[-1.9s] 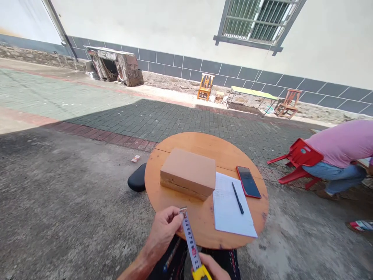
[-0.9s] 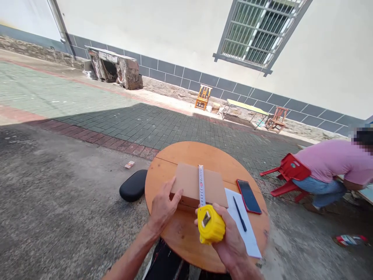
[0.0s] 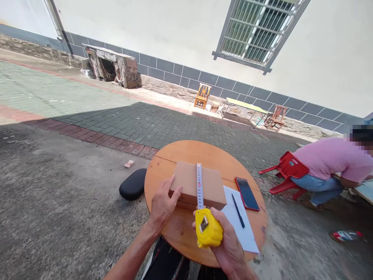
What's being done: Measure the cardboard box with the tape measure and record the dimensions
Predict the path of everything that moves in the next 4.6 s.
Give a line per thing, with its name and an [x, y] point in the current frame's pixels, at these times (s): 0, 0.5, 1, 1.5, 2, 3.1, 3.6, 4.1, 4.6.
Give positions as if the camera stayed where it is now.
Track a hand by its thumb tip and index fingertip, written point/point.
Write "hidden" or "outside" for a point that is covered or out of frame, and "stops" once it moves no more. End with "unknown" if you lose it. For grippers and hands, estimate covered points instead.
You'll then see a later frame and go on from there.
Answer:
yellow tape measure: [208, 229] outside [209, 276] [209, 274] [233, 259] [236, 209] [188, 177] [193, 175] [193, 175]
brown cardboard box: [198, 185] [199, 189] [199, 189] [199, 189] [199, 189] [191, 188] [190, 189] [189, 183] [189, 183]
left hand: [179, 187]/[176, 177] [174, 188]/[172, 180] [191, 236]/[192, 230] [194, 254]/[201, 257] [174, 212]/[176, 204] [171, 181]/[172, 175] [166, 188]/[167, 182] [179, 248]/[182, 233] [223, 234]/[220, 212]
right hand: [211, 207]/[202, 209] outside/[195, 261] outside/[195, 252] outside/[195, 251] [235, 258]/[221, 227] [229, 204]/[224, 190] [186, 187]/[180, 166] [249, 211]/[248, 215] [244, 215]/[239, 206]

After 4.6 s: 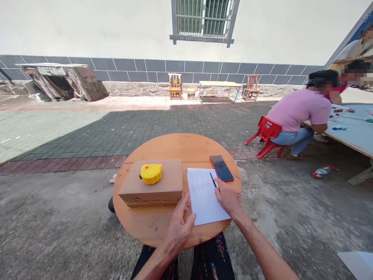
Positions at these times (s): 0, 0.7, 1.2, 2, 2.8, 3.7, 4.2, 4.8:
black pen: [214, 182] [245, 202] [236, 205] [214, 190] [212, 191] [211, 192] [211, 192] [214, 191]
left hand: [192, 214]/[190, 195] [200, 223]/[207, 215] [199, 216]/[206, 213] [198, 216]/[204, 206] [198, 214]/[203, 206] stops
right hand: [217, 189]/[213, 182] [245, 200]/[238, 196] [226, 200]/[223, 201] [204, 188]/[203, 192] stops

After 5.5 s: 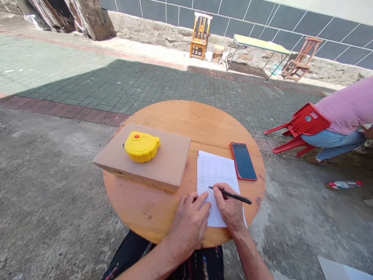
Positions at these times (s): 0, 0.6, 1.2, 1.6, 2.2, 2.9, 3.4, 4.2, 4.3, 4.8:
black pen: [231, 195] [232, 195] [232, 196] [233, 196] [237, 196] [234, 195] [234, 196] [264, 212] [253, 211] [262, 216]
right hand: [216, 187]/[213, 190] [217, 188]/[214, 191] [218, 187]/[215, 190] [217, 187]/[214, 190] [221, 186]/[218, 188] [219, 186]/[215, 189] [219, 187]/[216, 191] [251, 197]/[247, 190] [248, 201]/[243, 193] [255, 206]/[251, 194]

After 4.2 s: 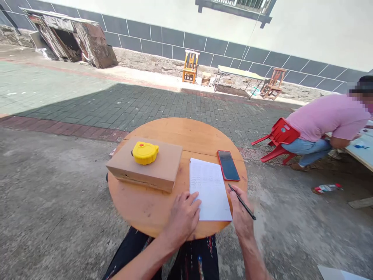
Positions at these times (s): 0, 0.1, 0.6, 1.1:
black pen: [242, 201] [234, 203] [242, 206] [241, 209]
right hand: [231, 190]/[229, 186] [229, 194]/[227, 189] [236, 198]/[233, 190] [236, 200]/[232, 192]

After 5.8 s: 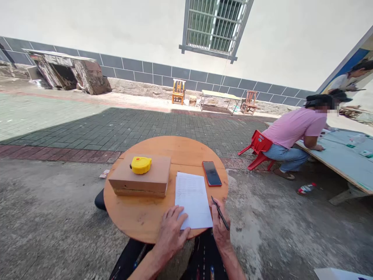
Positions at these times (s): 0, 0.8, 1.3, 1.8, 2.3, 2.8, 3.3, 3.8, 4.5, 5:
yellow tape measure: [141, 165] [141, 165] [141, 165] [141, 165] [141, 165] [141, 165] [141, 165] [141, 165] [141, 165] [154, 164]
black pen: hidden [221, 215] [221, 215] [222, 216] [220, 215] [221, 214] [220, 206] [210, 201] [192, 191] [192, 191]
left hand: [186, 226]/[188, 218] [185, 224]/[187, 216] [185, 223]/[188, 214] [186, 219]/[188, 211] [186, 220]/[188, 212] [185, 221]/[188, 212] [182, 220]/[186, 213] [182, 220]/[186, 214] [134, 203]/[136, 191] [119, 175]/[121, 168]

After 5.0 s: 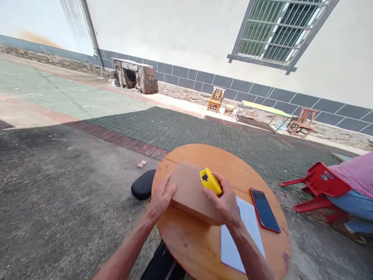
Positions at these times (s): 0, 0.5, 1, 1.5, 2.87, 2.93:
yellow tape measure: [210, 182] [245, 229] outside outside [254, 198] [255, 197]
brown cardboard box: [194, 194] [197, 208] [200, 219] stops
right hand: [205, 189]/[211, 175] [250, 233]/[244, 218] outside outside [262, 197]/[257, 201] [263, 197]/[257, 199]

